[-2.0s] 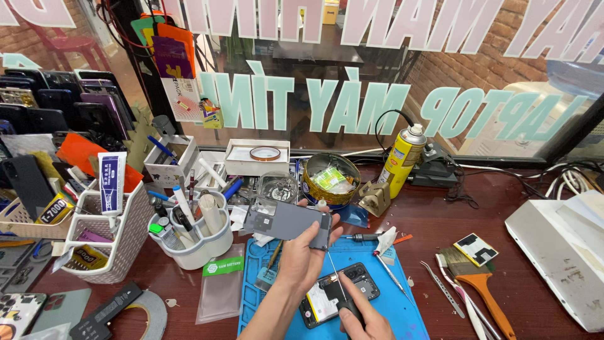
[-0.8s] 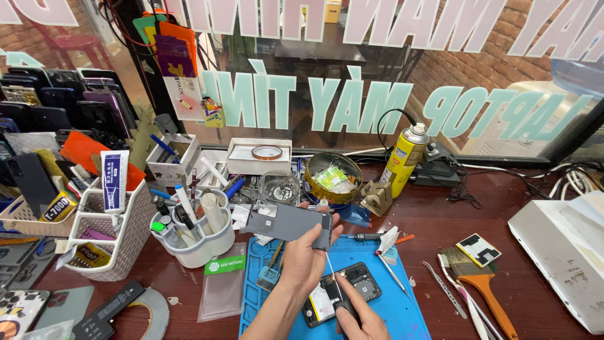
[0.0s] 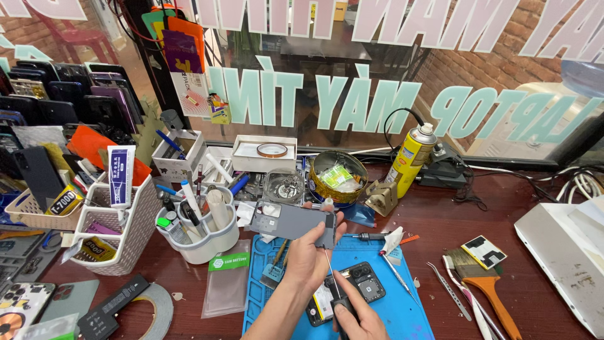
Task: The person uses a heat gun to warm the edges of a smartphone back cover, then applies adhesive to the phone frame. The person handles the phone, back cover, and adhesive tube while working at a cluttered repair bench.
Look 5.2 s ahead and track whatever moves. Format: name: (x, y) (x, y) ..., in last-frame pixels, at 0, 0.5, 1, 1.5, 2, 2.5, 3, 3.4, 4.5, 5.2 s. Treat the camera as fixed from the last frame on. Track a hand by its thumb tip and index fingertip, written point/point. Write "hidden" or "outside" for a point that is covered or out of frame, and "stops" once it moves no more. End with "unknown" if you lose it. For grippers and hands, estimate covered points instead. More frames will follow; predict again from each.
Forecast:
gray phone back cover: (293, 223) (300, 224) (309, 221) (312, 224) (314, 223) (318, 224) (323, 226) (332, 232) (341, 240) (351, 252)
black rotary tool with thin metal shaft: (342, 308) (340, 307) (364, 307) (360, 316) (350, 319) (355, 319) (349, 320) (350, 315) (363, 318) (368, 306)
left hand: (321, 223)/(311, 204) (324, 223)/(319, 207) (312, 219)/(333, 216) (312, 218)/(336, 219) (310, 214)/(338, 218) (288, 209)/(333, 212) (298, 210)/(338, 211) (312, 212)/(350, 220) (322, 216)/(355, 216) (338, 227)/(370, 233)
right hand: (339, 307)/(336, 272) (339, 310)/(333, 274) (359, 307)/(355, 275) (358, 322)/(349, 284) (351, 324)/(343, 289) (354, 325)/(347, 288) (347, 327)/(337, 289) (350, 323)/(340, 282) (364, 329)/(349, 289) (362, 312)/(349, 275)

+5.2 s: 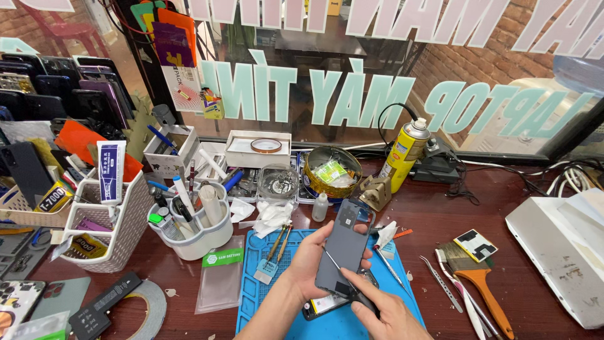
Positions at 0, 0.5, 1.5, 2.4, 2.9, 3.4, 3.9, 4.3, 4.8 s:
gray phone back cover: (345, 246) (331, 241) (332, 252) (332, 252) (328, 248) stops
black rotary tool with thin metal shaft: (361, 299) (378, 293) (390, 302) (386, 307) (383, 313) stops
left hand: (332, 222)/(364, 228) (328, 219)/(346, 219) (334, 252)/(340, 245) (334, 252)/(340, 245) (330, 248)/(336, 241) stops
right hand: (356, 306)/(344, 269) (372, 297)/(370, 267) (385, 310)/(374, 278) (385, 313)/(369, 281) (384, 322)/(367, 287) (386, 320)/(368, 285) (383, 320)/(365, 286) (379, 314)/(361, 279) (380, 320)/(364, 288)

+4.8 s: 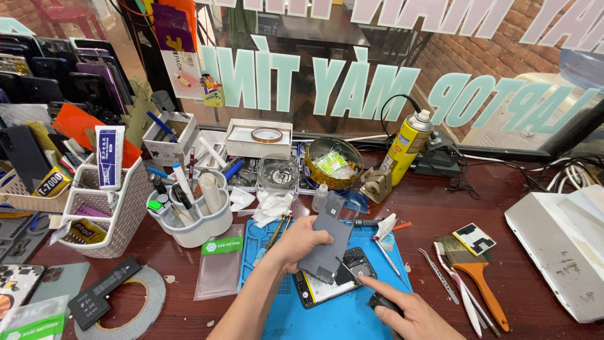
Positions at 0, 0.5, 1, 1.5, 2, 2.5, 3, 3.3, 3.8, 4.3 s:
gray phone back cover: (327, 238) (327, 236) (326, 234) (324, 232) (323, 231) (325, 229) (334, 231) (346, 224) (316, 207) (321, 209)
black rotary tool with thin metal shaft: (380, 302) (379, 305) (378, 307) (375, 308) (374, 311) (372, 309) (376, 287) (371, 270) (372, 285) (373, 289)
left hand: (330, 239)/(337, 232) (330, 238)/(335, 230) (328, 236)/(334, 229) (327, 233)/(333, 226) (326, 231)/(331, 225) (326, 231)/(331, 223) (336, 228)/(343, 223) (343, 232)/(360, 232) (321, 214)/(334, 214) (324, 221)/(334, 219)
right hand: (376, 310)/(362, 279) (378, 313)/(361, 280) (378, 317)/(359, 282) (373, 316)/(355, 284) (375, 320)/(355, 288) (373, 316)/(356, 285) (375, 277)/(363, 246) (369, 250)/(358, 230) (368, 291)/(362, 254) (369, 294)/(360, 261)

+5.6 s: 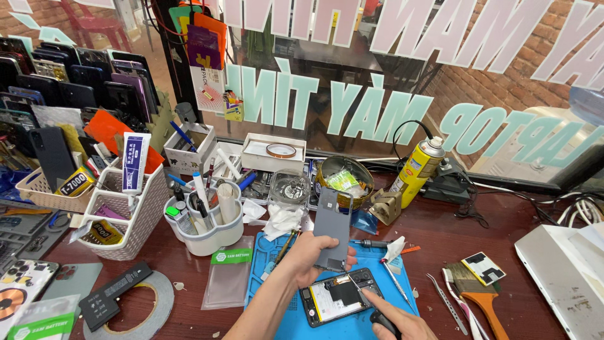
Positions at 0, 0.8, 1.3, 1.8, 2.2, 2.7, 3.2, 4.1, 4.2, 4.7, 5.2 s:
black rotary tool with thin metal shaft: (381, 320) (374, 312) (377, 313) (370, 315) (373, 314) (374, 314) (375, 313) (374, 313) (373, 313) (371, 320) (368, 318)
left hand: (334, 241)/(345, 240) (337, 235)/(346, 231) (338, 233)/(348, 231) (337, 234)/(347, 232) (334, 228)/(349, 226) (331, 228)/(344, 222) (332, 232)/(344, 224) stops

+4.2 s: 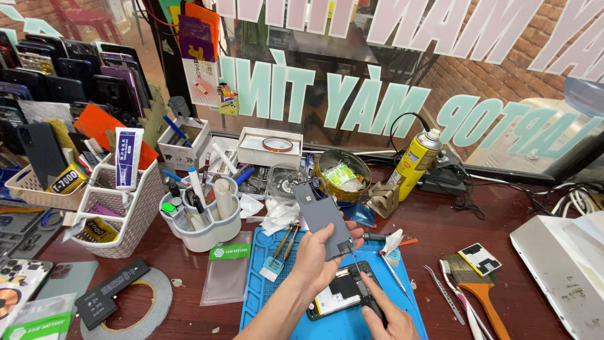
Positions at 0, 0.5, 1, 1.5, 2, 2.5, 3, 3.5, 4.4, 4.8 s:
right hand: (365, 309)/(365, 273) (364, 314)/(362, 279) stops

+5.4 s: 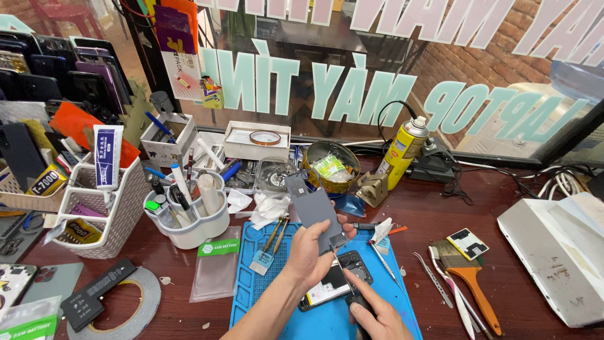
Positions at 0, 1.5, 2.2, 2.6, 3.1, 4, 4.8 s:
gray phone back cover: (315, 212) (379, 304) (375, 301) stops
black rotary tool with thin metal shaft: (357, 301) (413, 310) (318, 272) (329, 281) (340, 288) (339, 286) (337, 275)
curved metal tweezers: (433, 280) (433, 280) (426, 273) (422, 270) (381, 254) (359, 240) (379, 231)
left hand: (327, 220)/(333, 208) (369, 302)/(356, 291) (323, 221)/(335, 234) (347, 239)/(354, 245) (359, 251)/(367, 251) (352, 248)/(354, 255) (348, 239)/(356, 248)
right hand: (353, 304)/(346, 270) (407, 296)/(411, 271) (425, 269)/(435, 257) (424, 275)/(431, 272) (381, 254)/(373, 247) (360, 234)/(353, 241) (381, 234)/(370, 236)

